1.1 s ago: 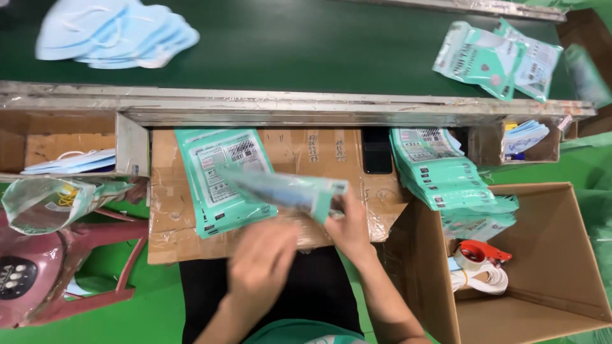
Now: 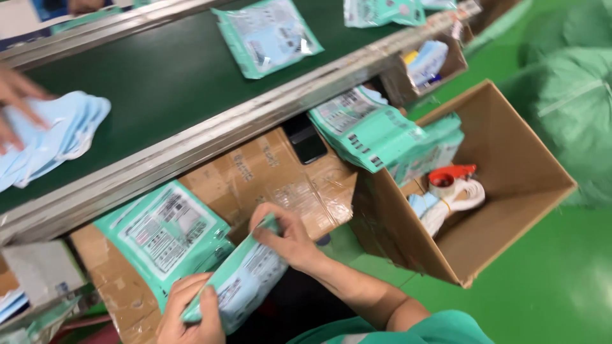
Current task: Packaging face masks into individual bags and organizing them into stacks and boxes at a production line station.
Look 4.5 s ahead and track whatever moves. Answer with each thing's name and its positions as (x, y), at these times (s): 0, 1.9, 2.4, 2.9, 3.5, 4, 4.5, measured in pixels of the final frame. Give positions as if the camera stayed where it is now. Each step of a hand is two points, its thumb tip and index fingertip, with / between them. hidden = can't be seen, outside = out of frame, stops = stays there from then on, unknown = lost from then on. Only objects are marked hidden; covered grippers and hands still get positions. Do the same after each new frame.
teal mask pouch: (241, 277) (262, 99) stops
stack of empty teal pouches: (164, 234) (164, 234) (164, 234) (164, 234) (189, 226) (167, 237) (155, 241)
bunch of blue face masks: hidden outside outside outside hidden hidden (65, 117)
right hand: (254, 232)/(258, 232) (248, 214)/(246, 209) (247, 213)/(245, 210) (249, 210)/(247, 208) (234, 220)/(235, 198) (235, 215)/(230, 201) (235, 204)/(225, 195)

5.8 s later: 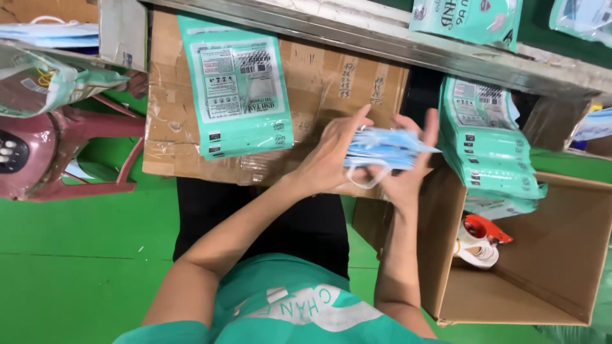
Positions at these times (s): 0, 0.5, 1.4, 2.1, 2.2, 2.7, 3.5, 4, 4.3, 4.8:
bunch of blue face masks: (382, 150) (373, 152) (370, 134) (278, 153) (273, 157) (301, 152) (307, 140) (401, 213) (400, 216) (392, 230)
teal mask pouch: hidden hidden hidden (256, 90) (270, 96) (284, 95) (300, 131) (309, 153) (311, 165) (303, 178)
left hand: (371, 176)/(364, 107) (361, 173)/(347, 104) (254, 128)/(255, 123) (270, 124)/(266, 122) (268, 114)/(262, 112) (291, 147)/(287, 131) (326, 200)/(331, 191) (281, 151)/(284, 142) (274, 149)/(276, 137) (291, 164)/(293, 158)
right hand: (365, 165)/(431, 116) (354, 168)/(418, 122) (392, 134)/(392, 117) (307, 138)/(314, 139) (305, 142)/(314, 139) (326, 136)/(336, 124) (323, 153)/(328, 141) (371, 142)/(402, 121) (375, 132)/(379, 134) (337, 145)/(338, 142)

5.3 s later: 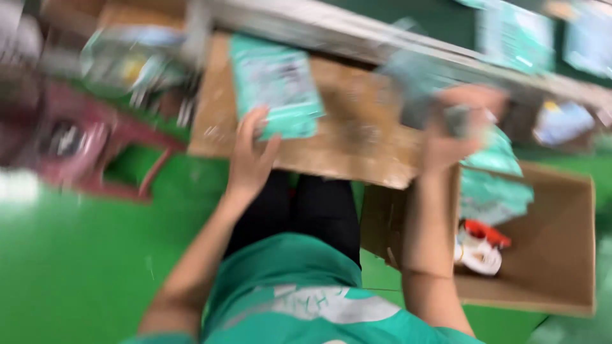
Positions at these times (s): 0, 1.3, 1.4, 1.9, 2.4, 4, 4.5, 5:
stack of empty teal pouches: (275, 86) (310, 124) (307, 123) (305, 155) (233, 199) (299, 104) (306, 69) (306, 69)
teal mask pouch: (421, 81) (509, 24) stops
left hand: (277, 138)/(264, 111) (280, 128)/(291, 118) (276, 128)/(288, 117) (283, 154)/(298, 146) (220, 205)/(235, 185) (277, 105)/(268, 95) (301, 72)/(279, 28) unknown
right hand: (439, 94)/(444, 96) (337, 117)/(334, 111) (340, 111)/(337, 107) (371, 70)/(369, 73) (194, 17)/(191, 23) (367, 119)/(366, 106) (364, 123)/(371, 106) (383, 114)/(384, 104)

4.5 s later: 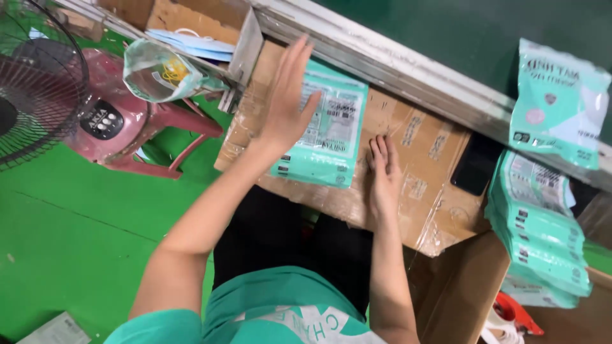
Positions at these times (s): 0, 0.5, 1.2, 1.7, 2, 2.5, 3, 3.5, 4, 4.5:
bunch of blue face masks: hidden hidden (420, 156) (409, 173) (429, 166) (379, 162) (329, 146) (354, 167) (348, 172) (341, 120)
teal mask pouch: hidden hidden hidden hidden hidden hidden (323, 85) (365, 107) (330, 102) (320, 112)
right hand: (375, 153)/(388, 136) (396, 150)/(401, 138) (396, 180)/(432, 150) (393, 179)/(443, 147) (434, 177)/(448, 166) (402, 164)/(406, 149) (341, 143)/(352, 132) (364, 159)/(376, 153) (361, 160)/(394, 142) (349, 167)/(346, 157)

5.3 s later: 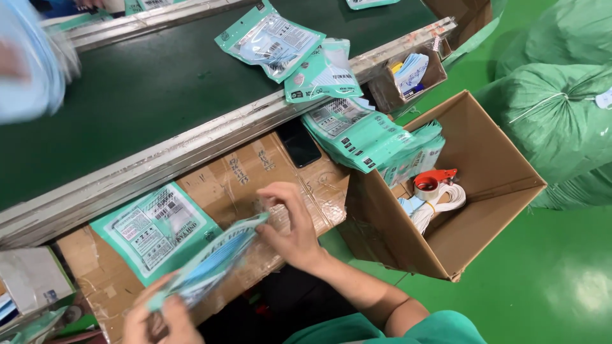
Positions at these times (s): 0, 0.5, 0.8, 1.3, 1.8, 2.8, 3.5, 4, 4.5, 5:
stack of empty teal pouches: (158, 232) (158, 232) (158, 232) (158, 232) (158, 232) (182, 243) (179, 237) (166, 241) stops
bunch of blue face masks: (212, 263) (242, 284) (246, 278) hidden hidden hidden hidden hidden hidden hidden
teal mask pouch: (210, 261) (242, 282) (244, 275) (225, 285) (220, 290) (215, 111) stops
bunch of blue face masks: hidden hidden hidden hidden hidden hidden hidden outside outside (187, 164)
left hand: (193, 287)/(189, 274) (195, 287)/(196, 279) (207, 280)/(207, 274) (219, 283)/(217, 278) (227, 277)/(223, 276) (182, 264)/(149, 256) (185, 265)/(144, 257) (106, 210)/(54, 190) (56, 163)/outside (221, 173)/(221, 159)
right hand: (258, 224)/(259, 203) (256, 223)/(257, 224) (252, 231)/(255, 232) (247, 269)/(243, 262) (250, 266)/(246, 257) (233, 248)/(232, 216) (225, 239)/(225, 210) (249, 212)/(235, 205) (249, 219)/(232, 210) (270, 202)/(282, 157)

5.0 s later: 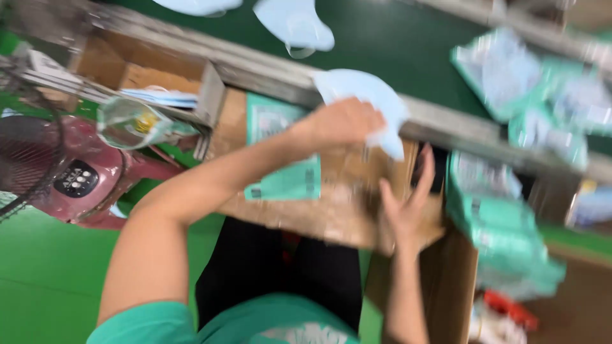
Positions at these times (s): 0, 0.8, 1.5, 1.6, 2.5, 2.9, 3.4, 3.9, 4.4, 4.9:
bunch of blue face masks: (363, 100) (400, 185) (379, 182) (383, 184) (380, 195) (373, 195) (385, 181) (378, 176) (317, 171) (311, 158)
left hand: (363, 128)/(373, 117) (304, 76)/(301, 75) (346, 201)/(340, 163) (343, 198)/(341, 167) (359, 209)/(346, 159) (349, 206)/(347, 175) (285, 172)/(288, 162) (275, 175)/(281, 167) (236, 177)/(241, 170) unknown
right hand: (382, 179)/(426, 151) (378, 199)/(394, 180) (357, 207)/(403, 168) (362, 202)/(417, 170) (360, 204)/(396, 170) (356, 208)/(392, 172) (374, 188)/(387, 180) (362, 182)/(375, 170) (320, 165)/(323, 140) (317, 147)/(310, 131)

